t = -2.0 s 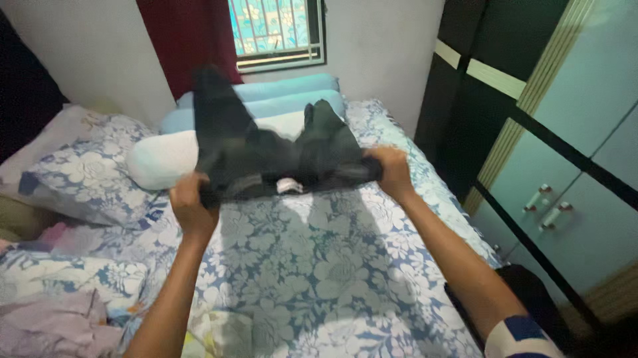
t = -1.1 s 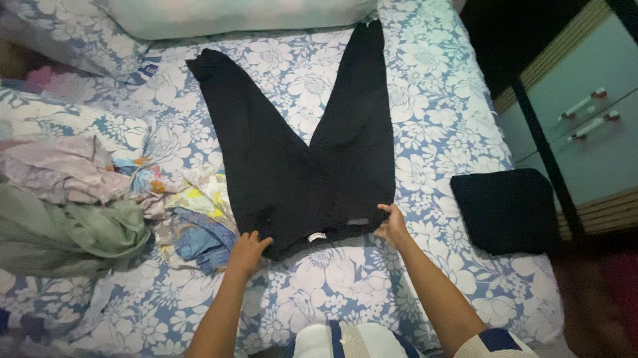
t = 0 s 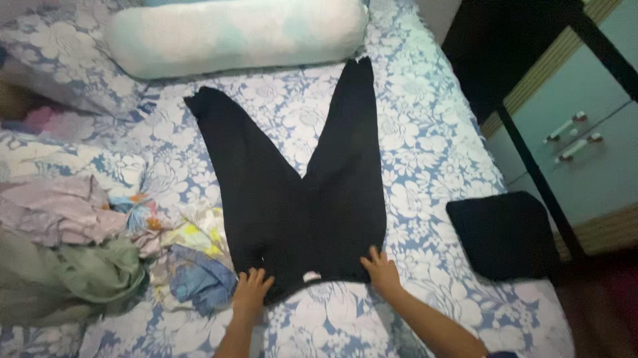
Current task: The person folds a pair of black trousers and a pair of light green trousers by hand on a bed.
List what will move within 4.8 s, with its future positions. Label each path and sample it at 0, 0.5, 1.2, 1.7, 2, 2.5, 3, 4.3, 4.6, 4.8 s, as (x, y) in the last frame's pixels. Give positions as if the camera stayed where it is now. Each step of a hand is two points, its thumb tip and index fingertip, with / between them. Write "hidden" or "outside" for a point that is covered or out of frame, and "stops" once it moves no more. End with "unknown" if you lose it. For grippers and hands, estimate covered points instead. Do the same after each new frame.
black trousers: (304, 204) (304, 200) (300, 180) (290, 187) (282, 169) (248, 100) (277, 89) outside (279, 69) (288, 151)
left hand: (261, 293)/(272, 274) (265, 290)/(260, 265) (248, 164)/(232, 168) (292, 154)/(263, 122) (260, 154)/(242, 90) outside outside outside outside (179, 57)/(176, 37)
right hand: (372, 273)/(361, 256) (369, 268)/(363, 258) (356, 142)/(365, 138) (294, 147)/(296, 128) (319, 158)/(313, 127) outside (307, 5)/outside outside outside (299, 59)/(314, 11)

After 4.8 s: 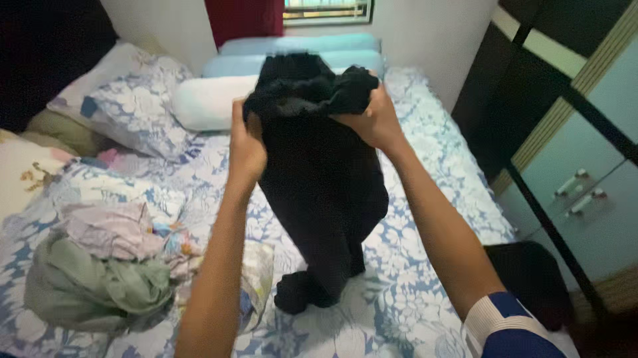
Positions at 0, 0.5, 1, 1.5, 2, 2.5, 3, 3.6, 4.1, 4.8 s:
black trousers: (319, 179) (329, 241) (342, 211) (372, 47) (308, 229) (319, 235) (263, 260) (258, 256) (267, 253) (272, 247)
left hand: (254, 112)/(252, 99) (308, 218)/(310, 202) (308, 140)/(316, 133) outside (198, 271)/(207, 262) (218, 292)/(200, 282) (131, 311)/(108, 306) (296, 222)/(287, 207) (303, 229)/(307, 219) (296, 221)/(293, 217)
right hand: (332, 116)/(345, 87) (344, 201)/(345, 181) (369, 135)/(372, 134) outside (241, 259)/(239, 242) (243, 303)/(234, 288) (284, 246)/(281, 237) (366, 214)/(385, 207) (369, 207)/(374, 208) (359, 194)/(362, 191)

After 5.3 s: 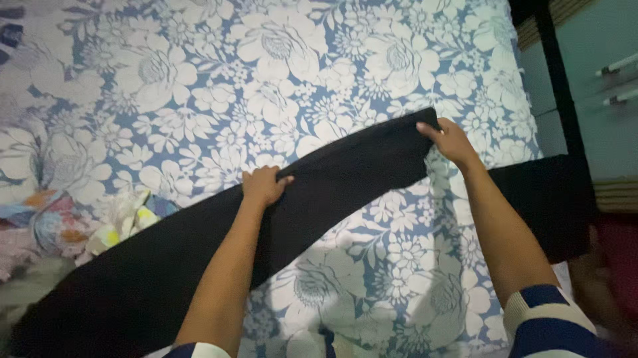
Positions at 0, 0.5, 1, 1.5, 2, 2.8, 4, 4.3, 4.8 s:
black trousers: (254, 229) (242, 241) (238, 242) (238, 244) (247, 231) (278, 206) (383, 179) stops
bunch of blue and yellow-white clothes: (130, 219) (130, 219) (130, 219) (130, 219) (130, 219) (130, 219) (161, 254) (118, 256) (6, 194)
left hand: (296, 175)/(277, 173) (266, 182)/(249, 189) (265, 203)/(253, 180) (259, 228)/(269, 213) (257, 181)/(247, 185) (264, 192)/(240, 164) (218, 239)/(185, 205) (156, 233)/(123, 204) (186, 222)/(140, 201)
right hand: (420, 123)/(424, 126) (411, 123)/(412, 131) (412, 141)/(424, 131) (446, 190)/(438, 184) (440, 115)/(438, 116) (450, 122)/(458, 109) (365, 198)/(379, 171) (355, 198)/(370, 173) (353, 200)/(364, 179)

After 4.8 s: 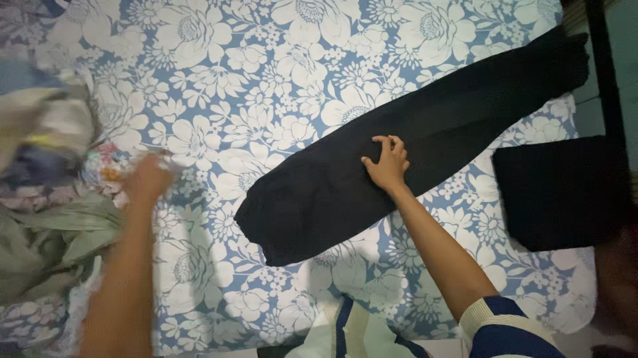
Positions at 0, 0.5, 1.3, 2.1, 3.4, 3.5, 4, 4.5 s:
black trousers: (399, 149) (399, 153) (325, 156) (315, 172) (314, 169) (315, 169) (315, 162) (315, 162)
bunch of blue and yellow-white clothes: (42, 129) (133, 123) stops
left hand: (201, 169)/(160, 146) (254, 206)/(233, 208) (265, 185)/(249, 164) (304, 136)/(293, 128) (371, 166)/(346, 121) (370, 174)/(346, 121) (329, 152)/(321, 134) (344, 183)/(318, 131)
right hand: (365, 160)/(377, 139) (417, 153)/(464, 162) (287, 175)/(287, 162) (475, 87)/(497, 67) (472, 83)/(511, 78) (478, 84)/(513, 81) (346, 141)/(337, 132) (436, 92)/(456, 67)

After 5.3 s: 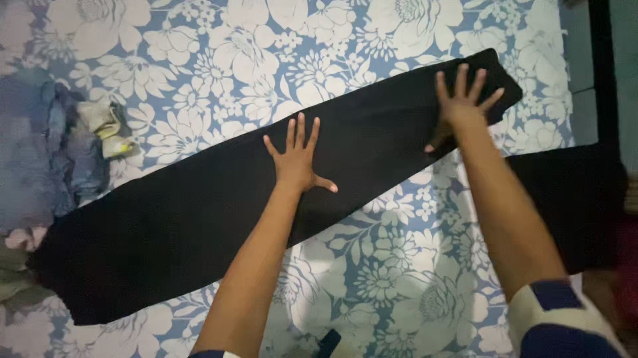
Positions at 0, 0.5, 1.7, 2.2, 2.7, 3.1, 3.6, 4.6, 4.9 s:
black trousers: (277, 187) (277, 187) (277, 187) (277, 187) (277, 187) (277, 187) (277, 187) (253, 190) (235, 150)
left hand: (337, 196)/(317, 120) (296, 170)/(277, 139) (232, 223)/(220, 201) (199, 233)/(174, 212) (254, 188)/(231, 164) (214, 189)/(184, 167) (141, 199)/(100, 184) (78, 238)/(62, 213) (49, 254)/(39, 251)
right hand: (422, 150)/(439, 72) (398, 114)/(406, 84) (245, 227)/(235, 202) (388, 146)/(408, 121) (288, 176)/(282, 150) (413, 117)/(419, 91) (440, 106)/(452, 81) (460, 97)/(447, 86) (487, 76)/(491, 78)

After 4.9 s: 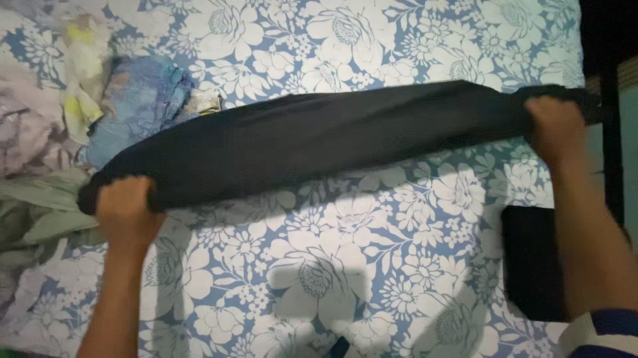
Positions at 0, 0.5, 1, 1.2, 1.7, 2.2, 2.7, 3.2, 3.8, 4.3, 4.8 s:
black trousers: (329, 137) (326, 183) (330, 187) (333, 186) (333, 177) (330, 179) (323, 181) (320, 177) (324, 177) (323, 176) (316, 181)
left hand: (153, 195)/(150, 190) (207, 254)/(187, 241) (260, 172)/(256, 161) (256, 161)/(251, 154) (250, 137)/(247, 135) (295, 131)/(288, 128) (372, 190)/(380, 133) (368, 196)/(377, 133) (369, 195)/(375, 132) (348, 204)/(355, 130) (330, 216)/(352, 145)
right hand: (526, 119)/(529, 121) (505, 191)/(513, 177) (431, 161)/(433, 147) (430, 153)/(435, 153) (443, 110)/(452, 105) (462, 160)/(512, 156) (502, 142)/(544, 149) (497, 131)/(532, 118) (515, 119)/(526, 126) (550, 131)/(542, 133) (536, 143)/(537, 150)

